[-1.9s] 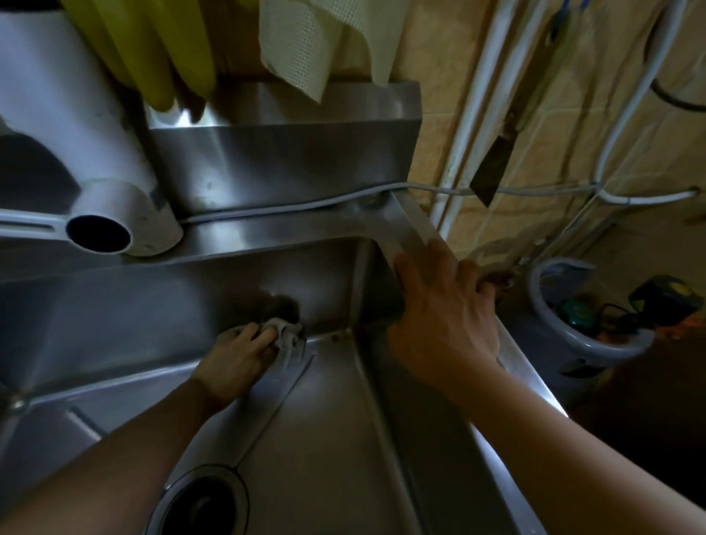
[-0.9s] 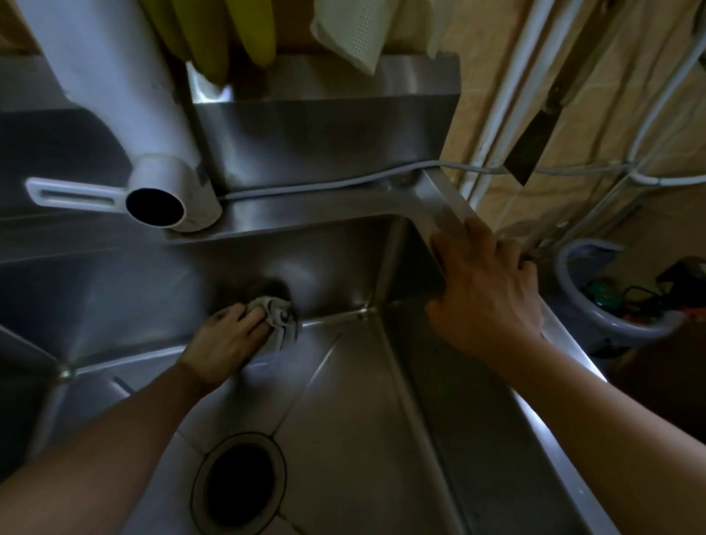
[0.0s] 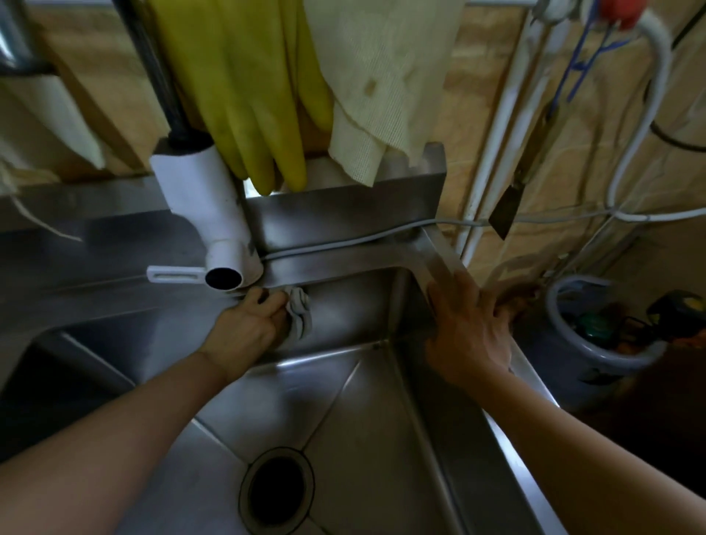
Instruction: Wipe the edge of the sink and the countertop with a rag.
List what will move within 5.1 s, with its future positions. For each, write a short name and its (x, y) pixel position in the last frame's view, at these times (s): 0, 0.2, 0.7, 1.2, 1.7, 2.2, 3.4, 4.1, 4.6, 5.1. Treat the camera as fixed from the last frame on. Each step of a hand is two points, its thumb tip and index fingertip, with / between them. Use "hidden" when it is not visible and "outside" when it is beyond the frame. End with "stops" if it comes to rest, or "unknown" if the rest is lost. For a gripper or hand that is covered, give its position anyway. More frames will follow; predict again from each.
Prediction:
grey-beige cleaning rag: (296, 312) (327, 326) (405, 302) (421, 332) (454, 387) (397, 308) (391, 330) (436, 442) (449, 439) (475, 442)
left hand: (275, 320)/(268, 322) (309, 341)/(323, 313) (405, 307)/(416, 313) (435, 352)/(427, 321) (460, 417)/(467, 383) (409, 315)/(409, 305) (395, 328)/(406, 331) (446, 451)/(446, 441) (453, 442)/(466, 442) (493, 468)/(503, 444)
right hand: (426, 338)/(429, 277) (432, 334)/(433, 276) (438, 340)/(463, 280) (456, 330)/(462, 281) (473, 347)/(467, 294) (452, 346)/(471, 293) (451, 347)/(468, 293) (455, 343)/(469, 294) (479, 371)/(492, 320) (532, 431)/(545, 371)

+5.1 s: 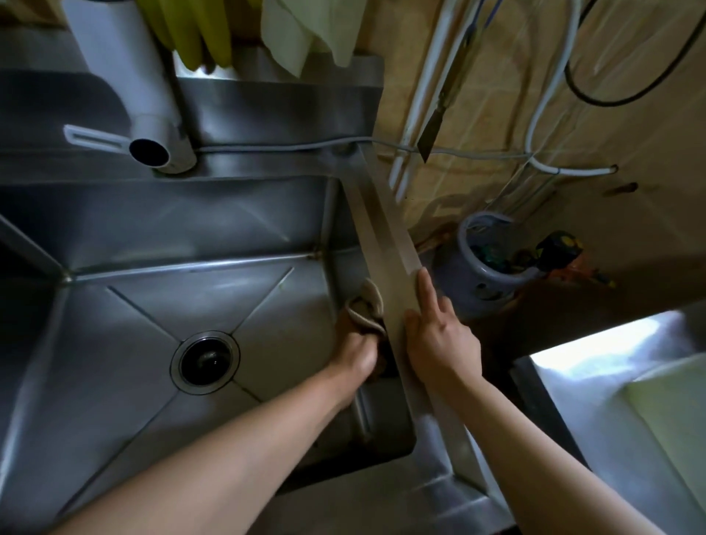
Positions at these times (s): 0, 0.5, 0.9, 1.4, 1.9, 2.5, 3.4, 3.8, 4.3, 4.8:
grey-beige cleaning rag: (367, 314) (346, 255) (383, 341) (369, 332) (361, 336) (352, 358) (370, 400) (363, 394) (373, 356) (282, 356)
left hand: (376, 332)/(389, 317) (359, 269)/(356, 264) (385, 371)/(399, 367) (374, 332)/(377, 350) (369, 350)/(373, 355) (351, 360)/(360, 368) (371, 428)/(372, 404) (367, 420)/(378, 415) (372, 374)/(380, 375) (285, 363)/(293, 362)

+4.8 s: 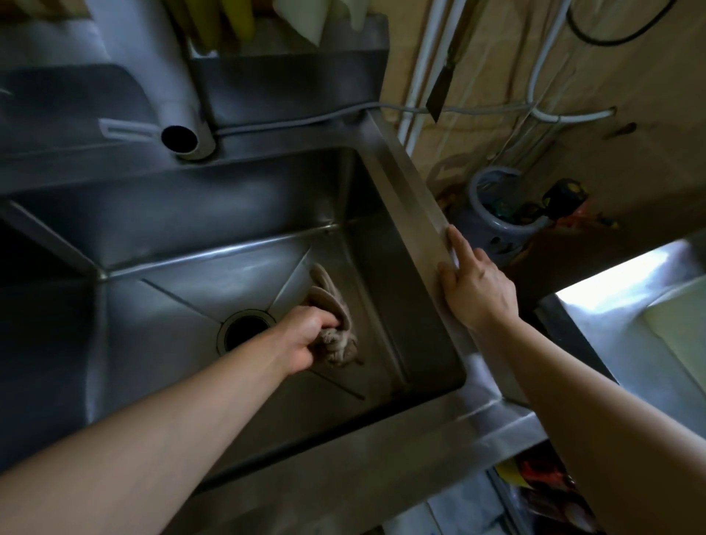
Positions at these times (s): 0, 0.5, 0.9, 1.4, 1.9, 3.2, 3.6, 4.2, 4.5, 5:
grey-beige cleaning rag: (331, 320) (255, 344) (132, 439) outside outside outside outside outside outside outside
left hand: (334, 326)/(342, 324) (250, 348)/(263, 329) (138, 436)/(147, 422) outside outside outside outside outside outside outside
right hand: (441, 258)/(455, 222) (395, 322)/(403, 258) (343, 378)/(325, 298) (153, 459)/(120, 363) outside outside outside outside outside outside

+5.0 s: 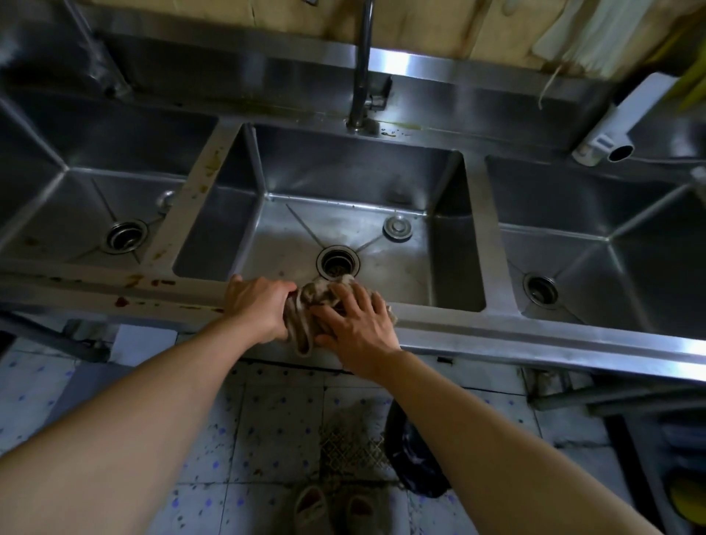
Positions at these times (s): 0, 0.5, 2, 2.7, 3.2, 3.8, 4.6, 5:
grey-beige cleaning rag: (325, 311) (471, 331) (206, 299) (224, 301) (273, 305) (136, 283) (197, 176) (213, 139)
left hand: (295, 331)/(294, 299) (289, 340)/(294, 288) (116, 320)/(133, 276) (113, 319)/(129, 276) (113, 319)/(128, 275) (82, 302)/(125, 263) (157, 211)/(158, 187) (198, 200)/(189, 179)
right hand: (317, 334)/(313, 302) (472, 357)/(466, 312) (203, 332)/(189, 281) (226, 331)/(213, 281) (263, 336)/(264, 290) (114, 318)/(119, 273) (183, 190)/(192, 163) (204, 147)/(214, 129)

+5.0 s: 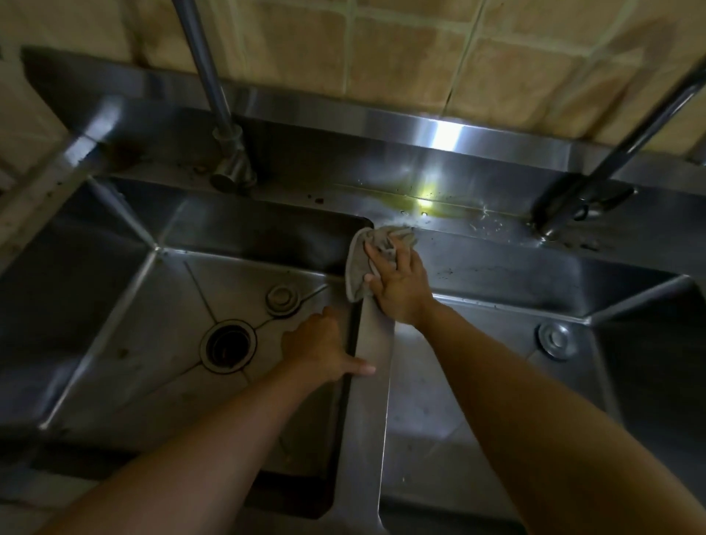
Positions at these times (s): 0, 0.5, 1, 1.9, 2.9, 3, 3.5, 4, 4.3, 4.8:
grey-beige cleaning rag: (375, 258) (373, 310) (387, 232) (416, 204) (437, 208) (443, 211) (505, 217) (462, 213) (498, 219) (381, 198)
left hand: (376, 367)/(345, 316) (368, 366)/(333, 318) (379, 293)/(352, 255) (394, 268)/(373, 210) (394, 269)/(369, 223) (393, 269)/(370, 224) (392, 268)/(372, 223) (370, 257)/(347, 198) (366, 257)/(341, 200) (355, 262)/(343, 200)
right hand: (368, 274)/(371, 240) (357, 342)/(362, 298) (370, 252)/(379, 218) (403, 220)/(399, 198) (412, 224)/(408, 199) (426, 230)/(420, 203) (474, 224)/(482, 206) (445, 230)/(447, 204) (468, 222)/(474, 206) (356, 215)/(351, 190)

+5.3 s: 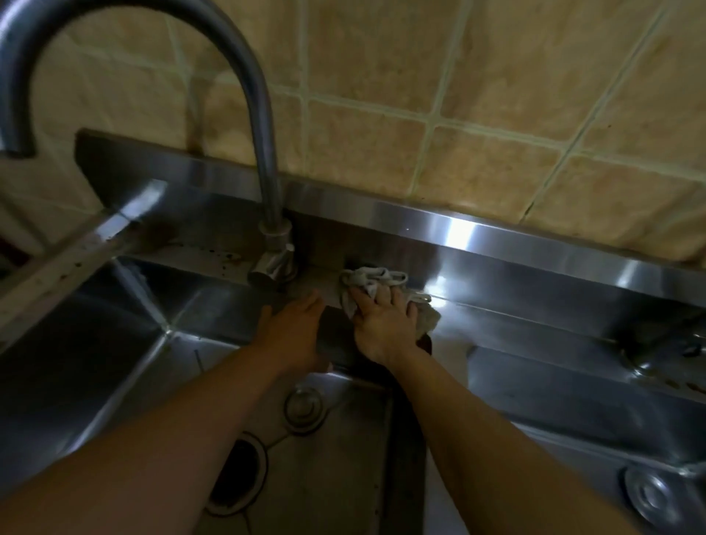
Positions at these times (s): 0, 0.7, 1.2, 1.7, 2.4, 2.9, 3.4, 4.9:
grey-beige cleaning rag: (384, 292) (403, 296) (572, 343) (511, 333) outside outside outside (687, 435)
left hand: (331, 363)/(323, 291) (345, 353)/(340, 294) (468, 356)/(462, 337) (478, 372)/(467, 336) (569, 406)/(549, 346) (636, 414)/(621, 356) (620, 414)/(613, 361) (647, 442)/(632, 376)
right hand: (352, 314)/(351, 278) (380, 318)/(376, 282) (552, 361)/(551, 326) (482, 354)/(473, 313) outside outside (664, 390)/(651, 354) (687, 434)/(664, 413)

